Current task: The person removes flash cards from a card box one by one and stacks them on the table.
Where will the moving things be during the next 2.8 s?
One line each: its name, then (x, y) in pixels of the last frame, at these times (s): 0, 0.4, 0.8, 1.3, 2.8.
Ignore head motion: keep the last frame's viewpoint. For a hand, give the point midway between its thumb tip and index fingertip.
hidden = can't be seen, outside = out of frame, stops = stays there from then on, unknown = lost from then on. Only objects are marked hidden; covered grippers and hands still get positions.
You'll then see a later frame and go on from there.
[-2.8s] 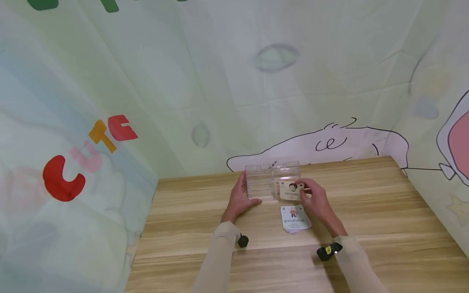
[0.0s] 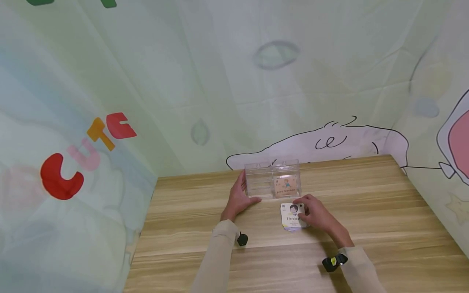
right hand: (286, 208) (286, 208) (286, 208) (287, 198) (281, 187)

